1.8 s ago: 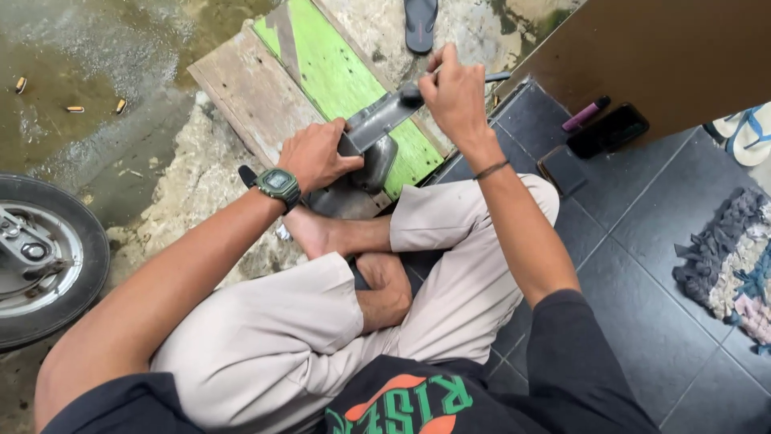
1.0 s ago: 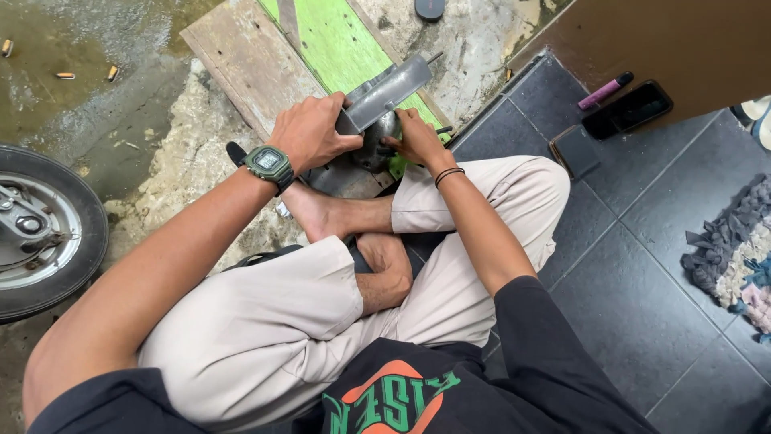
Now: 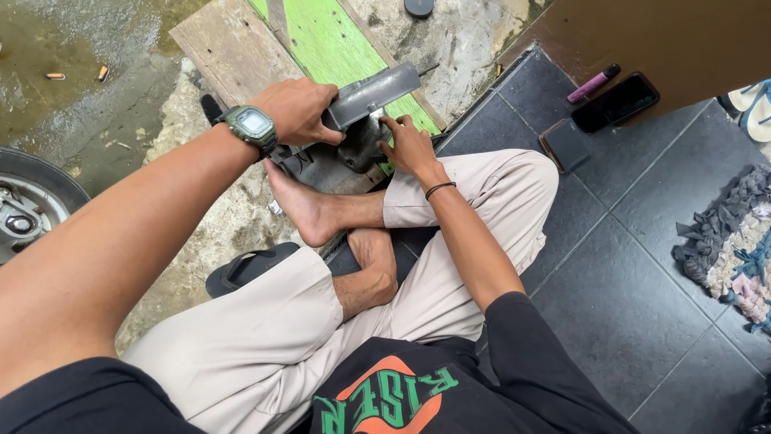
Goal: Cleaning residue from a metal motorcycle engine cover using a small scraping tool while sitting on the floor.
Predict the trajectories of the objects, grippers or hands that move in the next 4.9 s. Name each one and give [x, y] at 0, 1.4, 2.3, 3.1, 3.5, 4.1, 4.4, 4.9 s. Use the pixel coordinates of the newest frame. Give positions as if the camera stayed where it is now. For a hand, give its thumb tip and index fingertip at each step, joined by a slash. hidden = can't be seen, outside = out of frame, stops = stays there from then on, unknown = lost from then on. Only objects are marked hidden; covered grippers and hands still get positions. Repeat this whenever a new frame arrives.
small black cleaning brush: hidden [457, 73] [461, 62] [441, 89] [444, 90] [449, 87] [454, 76] [443, 86]
left hand: [336, 137]/[317, 111] [352, 136]/[341, 98] [346, 134]/[345, 100] [360, 129]/[343, 93] [357, 131]/[340, 97] [348, 128]/[326, 90] [351, 131]/[326, 87] [337, 125]/[324, 90]
right hand: [382, 144]/[382, 116] [404, 65]/[430, 76] [417, 55]/[430, 53] [393, 77]/[409, 80] [396, 74]/[408, 80] [406, 71]/[423, 76] [417, 59]/[431, 63] [402, 74]/[417, 73]

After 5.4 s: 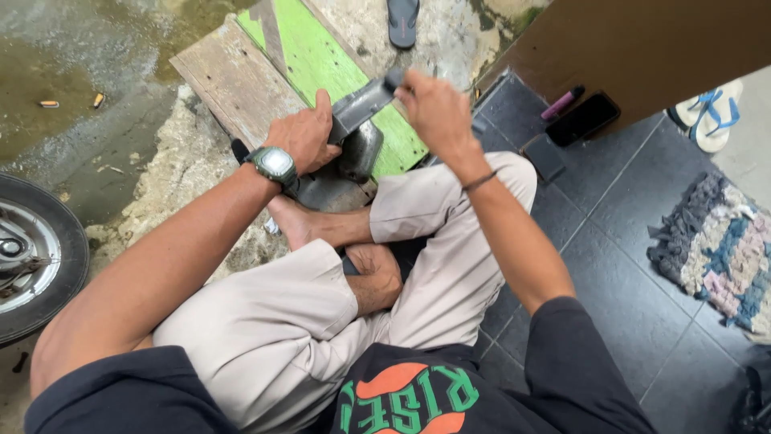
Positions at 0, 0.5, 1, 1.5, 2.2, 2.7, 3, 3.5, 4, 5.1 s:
right hand: [399, 86]/[402, 88] [394, 102]/[401, 102] [407, 88]/[413, 91] [392, 101]/[398, 100] [392, 90]/[397, 95] [405, 90]/[410, 92] [407, 84]/[414, 88] [391, 102]/[397, 102] [412, 87]/[416, 91] [395, 104]/[401, 104]

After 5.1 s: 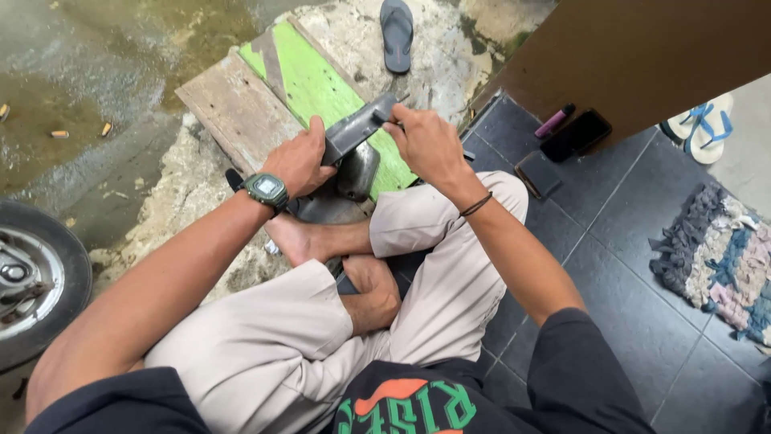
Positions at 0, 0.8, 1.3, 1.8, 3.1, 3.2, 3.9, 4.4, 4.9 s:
small black cleaning brush: [424, 134] [423, 118] [430, 119] [410, 134] [430, 121] [417, 138] [422, 128] [417, 114] [385, 134]
right hand: [388, 125]/[393, 125] [388, 106]/[392, 108] [396, 104]/[402, 109] [374, 127]/[380, 128] [400, 103]/[410, 108] [384, 126]/[394, 125] [390, 117]/[399, 117] [382, 110]/[386, 112] [386, 138]/[374, 124]

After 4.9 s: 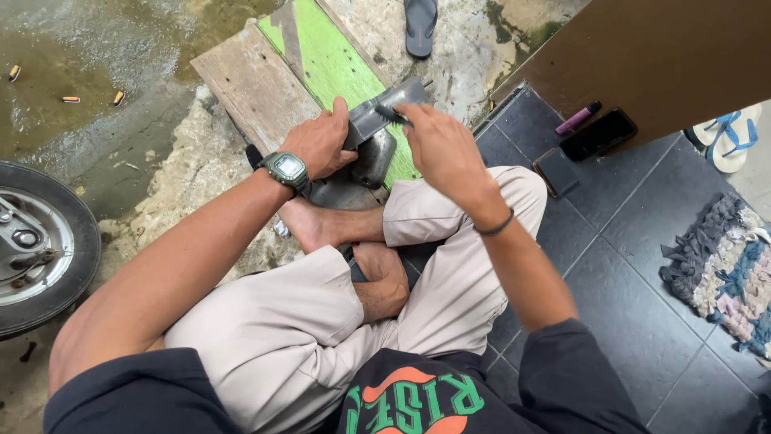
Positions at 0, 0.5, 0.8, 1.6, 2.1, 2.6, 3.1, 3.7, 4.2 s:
small black cleaning brush: [407, 122] [391, 146] [390, 165] [393, 170] [389, 170] [384, 158] [382, 153] [390, 168] [391, 170]
left hand: [352, 155]/[335, 104] [356, 154]/[335, 103] [354, 151]/[327, 117] [353, 154]/[325, 119] [361, 155]/[331, 122] [361, 153]/[332, 122] [348, 154]/[330, 132] [364, 156]/[338, 129] [371, 169]/[350, 135]
right hand: [409, 126]/[397, 111] [390, 147]/[390, 131] [390, 178]/[395, 140] [391, 171]/[380, 169] [390, 170]/[380, 178] [384, 156]/[373, 164] [382, 155]/[373, 160] [394, 167]/[386, 178] [395, 171]/[389, 177]

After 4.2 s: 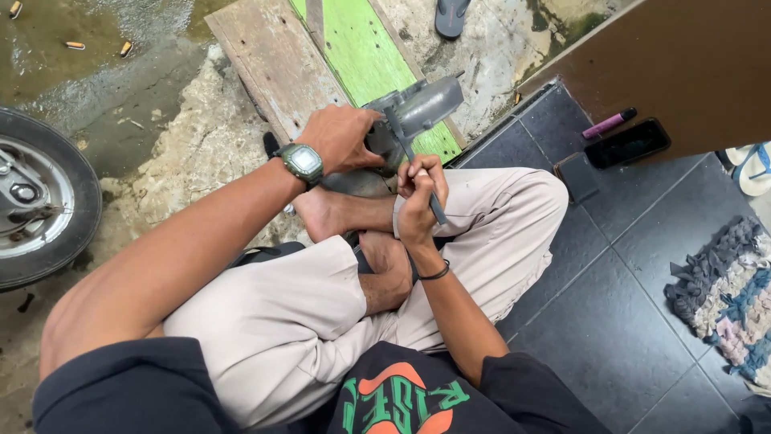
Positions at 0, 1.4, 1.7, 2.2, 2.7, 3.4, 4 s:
small black cleaning brush: [414, 166] [439, 137] [427, 132] [429, 131] [420, 128] [414, 133] [413, 132]
left hand: [390, 161]/[372, 122] [388, 150]/[369, 117] stops
right hand: [419, 168]/[411, 174] [444, 150]/[437, 126] [435, 142]/[425, 121] [438, 141]/[425, 120] [431, 148]/[418, 126] [426, 153]/[412, 133] [427, 152]/[410, 131]

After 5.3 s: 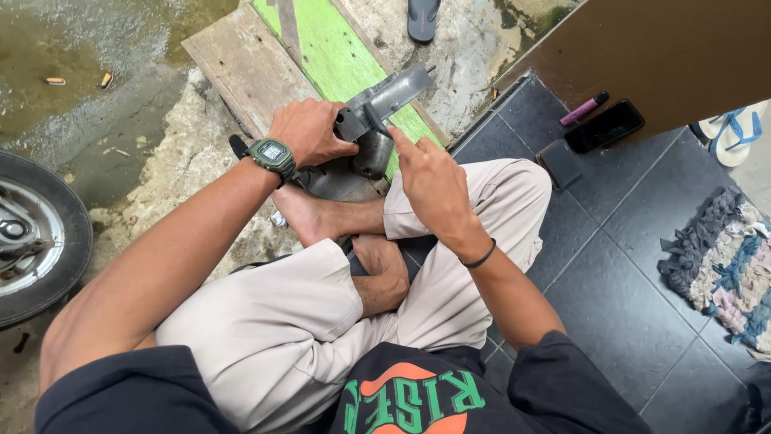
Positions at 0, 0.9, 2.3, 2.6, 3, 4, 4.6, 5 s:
small black cleaning brush: [390, 134] [400, 116] [399, 115] [399, 117] [385, 126] [386, 129] [390, 136] [406, 125]
right hand: [401, 152]/[389, 131] [413, 128]/[397, 112] [412, 128]/[399, 107] [408, 128]/[394, 110] [401, 143]/[383, 123] [401, 147]/[385, 129] [404, 152]/[388, 132] [419, 138]/[404, 119]

